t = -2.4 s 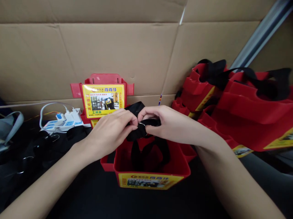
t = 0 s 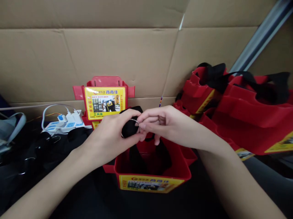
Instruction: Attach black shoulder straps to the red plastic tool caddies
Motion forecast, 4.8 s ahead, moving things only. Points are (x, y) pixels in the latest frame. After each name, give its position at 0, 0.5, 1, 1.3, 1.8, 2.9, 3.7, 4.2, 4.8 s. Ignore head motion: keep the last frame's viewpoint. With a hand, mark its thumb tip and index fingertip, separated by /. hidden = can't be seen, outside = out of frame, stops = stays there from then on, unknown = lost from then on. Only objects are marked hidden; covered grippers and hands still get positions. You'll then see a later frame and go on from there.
red plastic tool caddy: (152, 162) (152, 162) (161, 155) (160, 150) (156, 153) (150, 160) (142, 163) (143, 165) (145, 162)
black shoulder strap with metal ring: (132, 128) (129, 131) (125, 131) (153, 105) (138, 142) (148, 144) (119, 131) (120, 135) (118, 141)
left hand: (143, 131)/(146, 116) (135, 135)/(139, 132) (135, 137)/(135, 137) (133, 135)/(131, 136) (135, 147)/(128, 155) (152, 138)/(130, 142) (122, 114)/(118, 115) (129, 120)/(120, 122) (126, 118)/(123, 122)
right hand: (141, 122)/(138, 122) (147, 119)/(144, 121) (148, 126)/(134, 107) (180, 93)/(178, 94) (170, 131)/(153, 124) (146, 114)/(140, 114) (138, 141)/(131, 146) (139, 154)/(137, 157) (139, 149)/(136, 147)

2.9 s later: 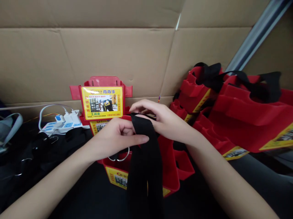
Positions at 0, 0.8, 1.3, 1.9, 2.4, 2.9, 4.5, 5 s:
red plastic tool caddy: (146, 158) (139, 162) (140, 164) (142, 161) (142, 161) (143, 162) (154, 175) (148, 177)
black shoulder strap with metal ring: (144, 143) (116, 130) (117, 134) (116, 140) (117, 134) (112, 137) (132, 123) (124, 125)
left hand: (148, 137)/(127, 141) (120, 114)/(116, 115) (126, 119)/(118, 122) (123, 118)/(121, 122) (125, 118)/(121, 121) (123, 119)/(122, 124) (129, 123)/(129, 102) (120, 121)/(114, 126)
right hand: (142, 113)/(137, 113) (135, 140)/(128, 145) (136, 153)/(134, 156) (136, 148)/(133, 146) (154, 161)/(148, 172) (127, 150)/(115, 136) (147, 135)/(149, 137) (144, 139)/(137, 129)

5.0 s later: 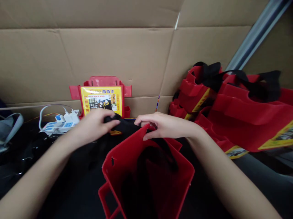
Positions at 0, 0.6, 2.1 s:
black shoulder strap with metal ring: (123, 125) (130, 129) (121, 124)
left hand: (119, 121)/(113, 126) (140, 136)/(146, 129) (114, 129)/(115, 124)
right hand: (142, 138)/(136, 128) (140, 134)/(140, 135) (140, 134)/(141, 134)

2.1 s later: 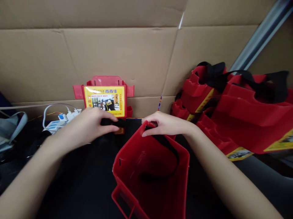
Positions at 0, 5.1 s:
red plastic tool caddy: (151, 173) (147, 99)
red plastic tool caddy: (257, 115) (172, 149)
black shoulder strap with metal ring: (266, 88) (157, 122)
left hand: (117, 129)/(118, 123) (122, 125)/(125, 107)
right hand: (143, 134)/(144, 134) (166, 181)/(165, 157)

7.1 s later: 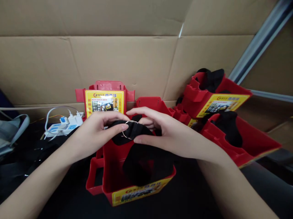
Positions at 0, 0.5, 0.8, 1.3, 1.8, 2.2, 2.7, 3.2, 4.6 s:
black shoulder strap with metal ring: (134, 133) (133, 134) (132, 133) (131, 136) (132, 134) (131, 137) (130, 136) (138, 135) (138, 144)
left hand: (129, 124)/(134, 122) (127, 131)/(128, 128) (124, 128)/(125, 125) (127, 128)/(126, 127) (119, 128)/(121, 126) (123, 130)/(126, 129) (123, 128)/(126, 126) (119, 128)/(123, 131) (120, 131)/(126, 135)
right hand: (138, 138)/(127, 115) (135, 127)/(128, 122) (134, 124)/(132, 120) (132, 129)/(130, 131) (141, 125)/(135, 120) (132, 128)/(133, 122) (131, 129)/(135, 121) (159, 137)/(167, 138) (135, 126)/(128, 122)

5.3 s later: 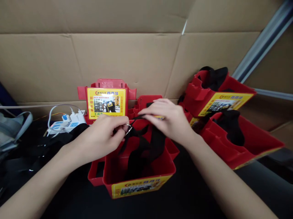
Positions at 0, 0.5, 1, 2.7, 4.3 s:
red plastic tool caddy: (137, 163) (137, 163) (137, 163) (123, 173) (126, 162)
black shoulder strap with metal ring: (146, 139) (169, 115) (152, 135) (146, 151) (141, 154)
left hand: (121, 128)/(122, 136) (121, 147)/(127, 152) (132, 136)/(132, 136) (121, 149)/(126, 155) unknown
right hand: (144, 115)/(139, 115) (174, 97)/(170, 92) (153, 118)/(158, 129) (157, 151)/(153, 152) (150, 141)/(138, 138)

